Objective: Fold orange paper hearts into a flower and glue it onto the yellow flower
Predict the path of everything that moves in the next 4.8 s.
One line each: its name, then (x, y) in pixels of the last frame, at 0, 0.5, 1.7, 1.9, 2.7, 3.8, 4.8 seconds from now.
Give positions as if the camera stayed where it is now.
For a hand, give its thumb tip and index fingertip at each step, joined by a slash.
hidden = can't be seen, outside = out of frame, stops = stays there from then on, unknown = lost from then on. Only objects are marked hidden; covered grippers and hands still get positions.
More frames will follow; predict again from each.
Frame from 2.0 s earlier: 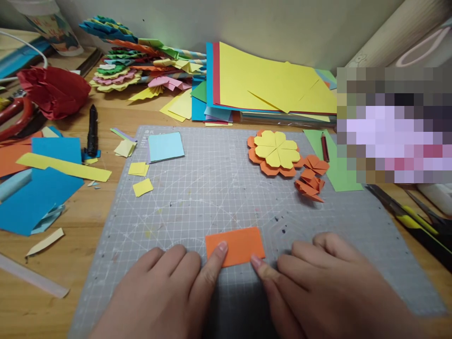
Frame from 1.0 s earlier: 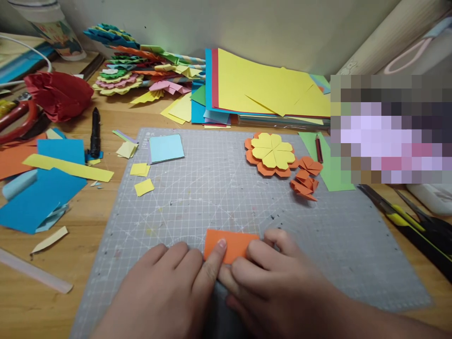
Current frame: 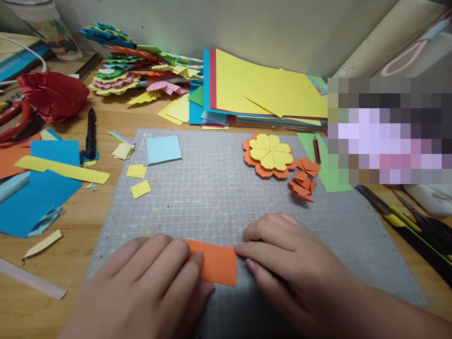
orange paper square: (209, 263) (213, 261) (227, 279) (227, 278) (225, 270) (226, 269) (226, 266)
left hand: (198, 276)/(198, 272) (197, 277)/(226, 261) (218, 263)/(214, 292) (218, 262)/(216, 290) (219, 280)/(226, 275) (210, 256)/(198, 278) (209, 272)/(224, 261)
right hand: (255, 254)/(250, 273) (254, 251)/(242, 257) (235, 275)/(235, 290) (235, 277)/(234, 289) (249, 255)/(258, 274) (250, 247)/(254, 272) (244, 245)/(252, 267)

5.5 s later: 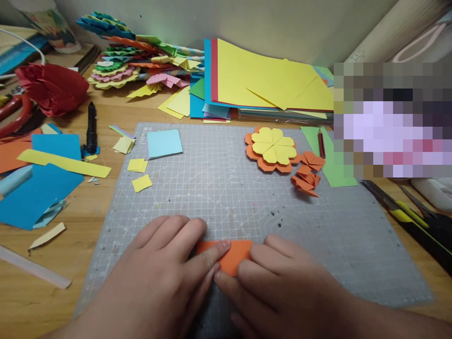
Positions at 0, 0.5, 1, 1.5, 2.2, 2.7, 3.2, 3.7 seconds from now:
left hand: (211, 263)/(224, 253) (214, 265)/(227, 252) (216, 265)/(231, 248) (215, 264)/(230, 248) (218, 261)/(227, 261) (210, 255)/(221, 259) (208, 255)/(202, 273) (216, 276)/(231, 245)
right hand: (230, 305)/(225, 285) (250, 293)/(244, 298) outside/(267, 332) outside/(246, 328) outside outside/(244, 325) outside/(223, 325) (239, 269)/(237, 247)

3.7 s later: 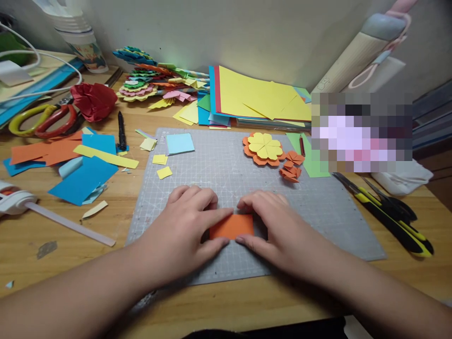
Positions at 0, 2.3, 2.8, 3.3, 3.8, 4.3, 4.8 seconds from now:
orange paper square: (232, 226) (228, 218) (226, 219) (226, 217) (224, 212) stops
right hand: (242, 231)/(239, 215) (240, 229)/(247, 234) (240, 230)/(246, 237) (240, 223)/(244, 232) (240, 215)/(229, 210) (248, 217)/(232, 215) (249, 211)/(233, 214)

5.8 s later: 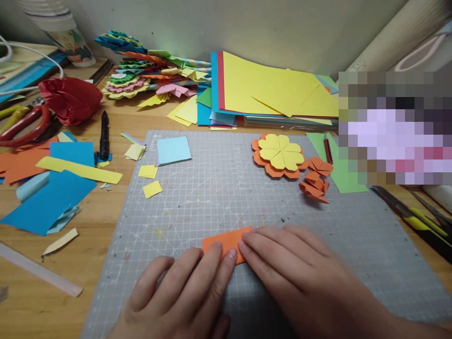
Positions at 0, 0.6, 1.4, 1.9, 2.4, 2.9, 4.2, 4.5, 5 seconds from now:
orange paper square: (228, 248) (228, 248) (227, 248) (233, 247) (234, 248) (234, 257) (230, 256) (232, 258) (230, 253)
left hand: (227, 302)/(230, 263) (230, 303)/(231, 263) (228, 300)/(229, 262) (230, 299)/(228, 247) (223, 300)/(231, 249) (198, 306)/(232, 255) (201, 278)/(227, 265) (197, 263)/(230, 256) (197, 264)/(230, 257)
right hand: (268, 262)/(241, 256) (273, 263)/(242, 262) (271, 256)/(241, 255) (245, 297)/(235, 272) (268, 279)/(264, 286) outside/(255, 329) outside/(233, 325) (281, 308)/(267, 290) (280, 328)/(267, 323)

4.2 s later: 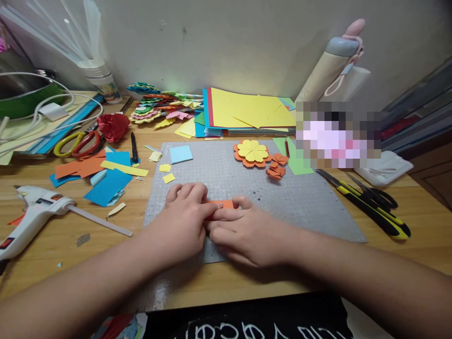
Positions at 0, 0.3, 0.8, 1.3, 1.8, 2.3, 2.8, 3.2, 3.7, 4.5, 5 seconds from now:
orange paper square: (218, 208) (219, 209) (219, 208) (219, 209) (219, 203) (221, 199) (221, 199) (220, 201) (221, 202) (227, 212) (217, 204)
left hand: (201, 219)/(217, 217) (199, 214)/(219, 213) (199, 216)/(219, 213) (200, 213)/(221, 211) (212, 210)/(220, 208) (212, 212)/(224, 211) (195, 214)/(215, 211) (185, 221)/(204, 217) (209, 209)/(208, 199) (205, 203)/(219, 201) (208, 210)/(210, 219)
right hand: (222, 245)/(221, 243) (242, 222)/(239, 222) (245, 239)/(239, 238) (258, 238)/(254, 240) (247, 217)/(235, 213) (241, 214)/(230, 210) (242, 213)/(230, 210) (241, 212)/(229, 210) (226, 207)/(223, 188) (237, 201)/(235, 213) (233, 208)/(228, 213)

